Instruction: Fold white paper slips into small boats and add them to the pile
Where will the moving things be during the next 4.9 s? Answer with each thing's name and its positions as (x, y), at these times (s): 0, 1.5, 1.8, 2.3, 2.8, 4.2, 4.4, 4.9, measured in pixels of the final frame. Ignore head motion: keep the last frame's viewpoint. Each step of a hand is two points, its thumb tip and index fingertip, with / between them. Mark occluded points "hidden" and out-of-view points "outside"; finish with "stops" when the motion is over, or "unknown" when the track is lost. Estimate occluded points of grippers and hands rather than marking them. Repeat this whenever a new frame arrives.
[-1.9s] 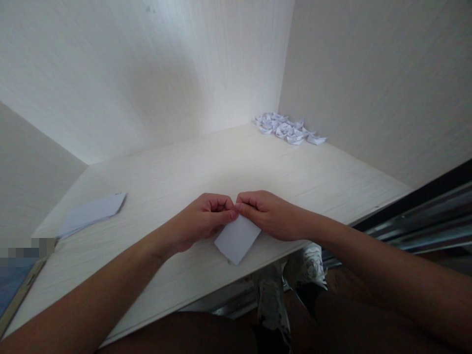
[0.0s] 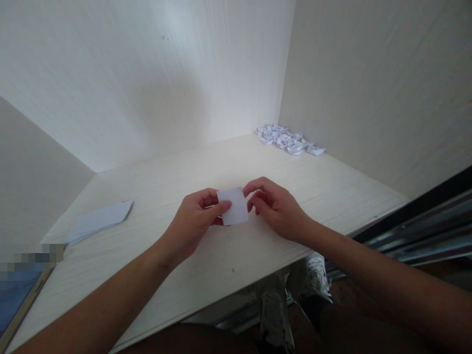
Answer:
folded white paper slip: (233, 206) (235, 200) (242, 205) (238, 202) (240, 195) (244, 196) (245, 199) (244, 201)
left hand: (236, 201)/(232, 201) (235, 208)/(228, 189) (236, 210)/(228, 191) (233, 206)/(224, 190) (236, 204)/(237, 199) (239, 204)/(236, 187) (238, 205)/(238, 193) (237, 200)/(235, 193)
right hand: (252, 199)/(243, 194) (243, 211)/(240, 210) (240, 220)/(236, 220) (241, 219)/(238, 216) (245, 206)/(247, 208) (243, 198)/(249, 209) (242, 198)/(248, 208) (241, 200)/(245, 207)

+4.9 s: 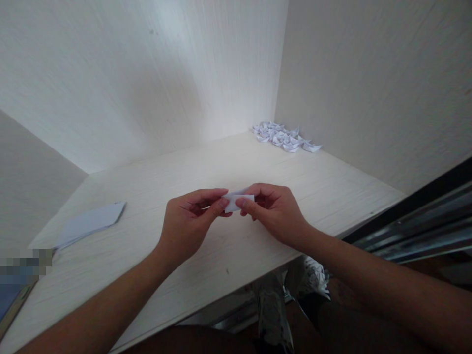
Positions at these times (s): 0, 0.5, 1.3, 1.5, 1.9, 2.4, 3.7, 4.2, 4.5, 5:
folded white paper slip: (237, 201) (239, 201) (238, 219) (237, 221) (238, 225) (239, 228) (241, 232) stops
left hand: (230, 199)/(228, 192) (230, 204)/(232, 196) (230, 209)/(229, 224) (233, 214)/(226, 229) (234, 216)/(225, 232) (231, 213)/(225, 227) (230, 224)/(236, 230) stops
right hand: (234, 200)/(239, 206) (238, 201)/(242, 211) (236, 214)/(248, 223) (235, 216)/(246, 226) (234, 219)/(245, 228) (234, 220)/(246, 229) (235, 224)/(246, 232) stops

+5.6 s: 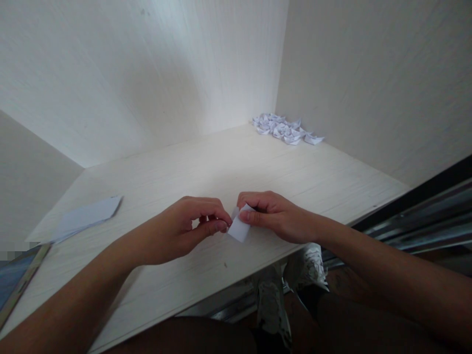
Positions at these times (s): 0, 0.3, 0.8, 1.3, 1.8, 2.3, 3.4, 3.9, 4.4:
folded white paper slip: (240, 224) (241, 223) (241, 223) (240, 222) (242, 185) (240, 191) (236, 190) (236, 193) (237, 194)
left hand: (227, 224)/(229, 235) (228, 226)/(223, 238) (228, 226)/(225, 238) (220, 219)/(211, 232) (232, 199)/(231, 189) (227, 202)/(228, 206) (229, 194)/(226, 183) (232, 197)/(231, 188) (231, 197)/(230, 188)
right hand: (235, 214)/(247, 224) (234, 213)/(245, 223) (235, 214)/(245, 223) (234, 214)/(245, 222) (244, 190)/(249, 200) (243, 194)/(248, 208) (239, 194)/(241, 196) (240, 191)/(248, 205) (240, 196)/(251, 195)

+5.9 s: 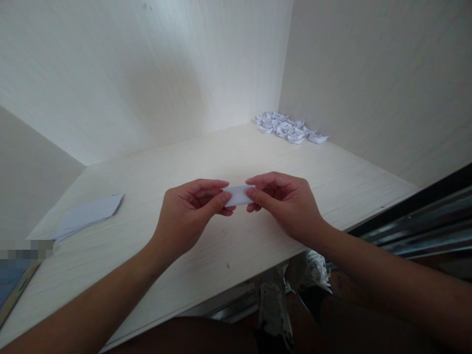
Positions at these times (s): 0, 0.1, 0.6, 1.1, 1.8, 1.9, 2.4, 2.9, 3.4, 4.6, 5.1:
folded white paper slip: (238, 195) (239, 195) (238, 197) (241, 211) (239, 211) (239, 210) (240, 214) (245, 215) (242, 206) (238, 202) (239, 201)
left hand: (233, 194)/(230, 187) (234, 194)/(230, 188) (232, 194)/(230, 191) (238, 204)/(238, 203) (235, 207)/(237, 200) (236, 205)/(237, 207) (236, 203)/(237, 212) (241, 204)/(239, 215) (242, 208)/(238, 206) (234, 201)/(234, 201) (242, 205)/(241, 203)
right hand: (244, 192)/(245, 184) (245, 192)/(246, 185) (245, 192)/(244, 185) (236, 204)/(239, 208) (242, 207)/(243, 214) (244, 205)/(245, 213) (238, 207)/(244, 216) (241, 203)/(249, 217) (244, 199)/(247, 208) (248, 206)/(247, 213) (250, 201)/(249, 209)

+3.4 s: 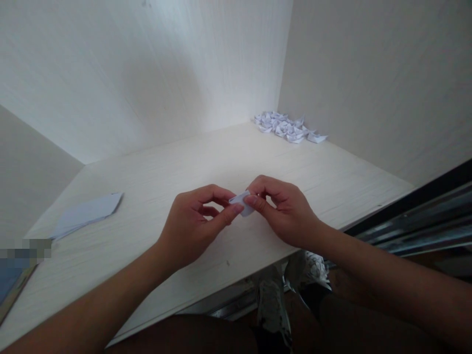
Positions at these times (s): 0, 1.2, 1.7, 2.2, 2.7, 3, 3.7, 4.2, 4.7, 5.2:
folded white paper slip: (242, 204) (238, 200) (239, 199) (245, 198) (244, 219) (245, 218) (248, 207) (248, 202) (249, 200) (257, 190)
left hand: (242, 206)/(239, 204) (234, 199)/(234, 199) (243, 202)/(241, 201) (238, 196)/(239, 202) (237, 204)/(235, 215) (244, 206)/(239, 217) (245, 202)/(244, 220) (249, 207)/(244, 222) stops
right hand: (244, 197)/(247, 206) (248, 203)/(247, 210) (250, 198)/(249, 207) (249, 189)/(255, 203) (236, 200)/(242, 210) (237, 200)/(243, 211) (244, 190)/(252, 202) (246, 186)/(255, 198) (248, 183)/(257, 196) (255, 174)/(263, 184)

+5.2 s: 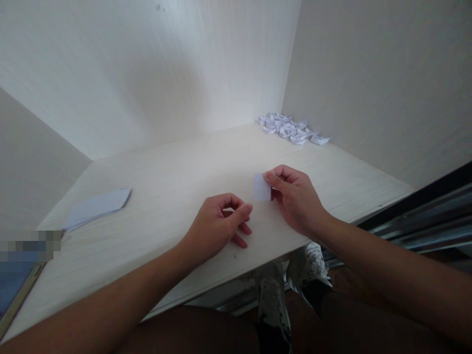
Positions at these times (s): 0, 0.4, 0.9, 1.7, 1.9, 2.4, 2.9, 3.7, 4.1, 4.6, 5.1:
folded white paper slip: (263, 188) (256, 192) (253, 201) (257, 217) (256, 215) (255, 198) (250, 213) (252, 205) (258, 209) (257, 204) (240, 214)
left hand: (255, 205)/(247, 216) (254, 205)/(248, 213) (259, 209)/(245, 218) (255, 223)/(242, 230) (255, 219)/(242, 226) (249, 204)/(241, 213) (248, 202)/(245, 205) (245, 201)/(252, 195) (248, 203)/(254, 200) (253, 201)/(247, 205) (244, 206)/(238, 202)
right hand: (261, 173)/(268, 183) (256, 177)/(263, 188) (250, 189)/(256, 195) (249, 207)/(258, 212) (250, 204)/(257, 209) (262, 181)/(258, 190) (251, 212)/(256, 218) (258, 193)/(257, 208) (266, 198)/(252, 201) (249, 202)/(250, 201) (253, 209)/(245, 191)

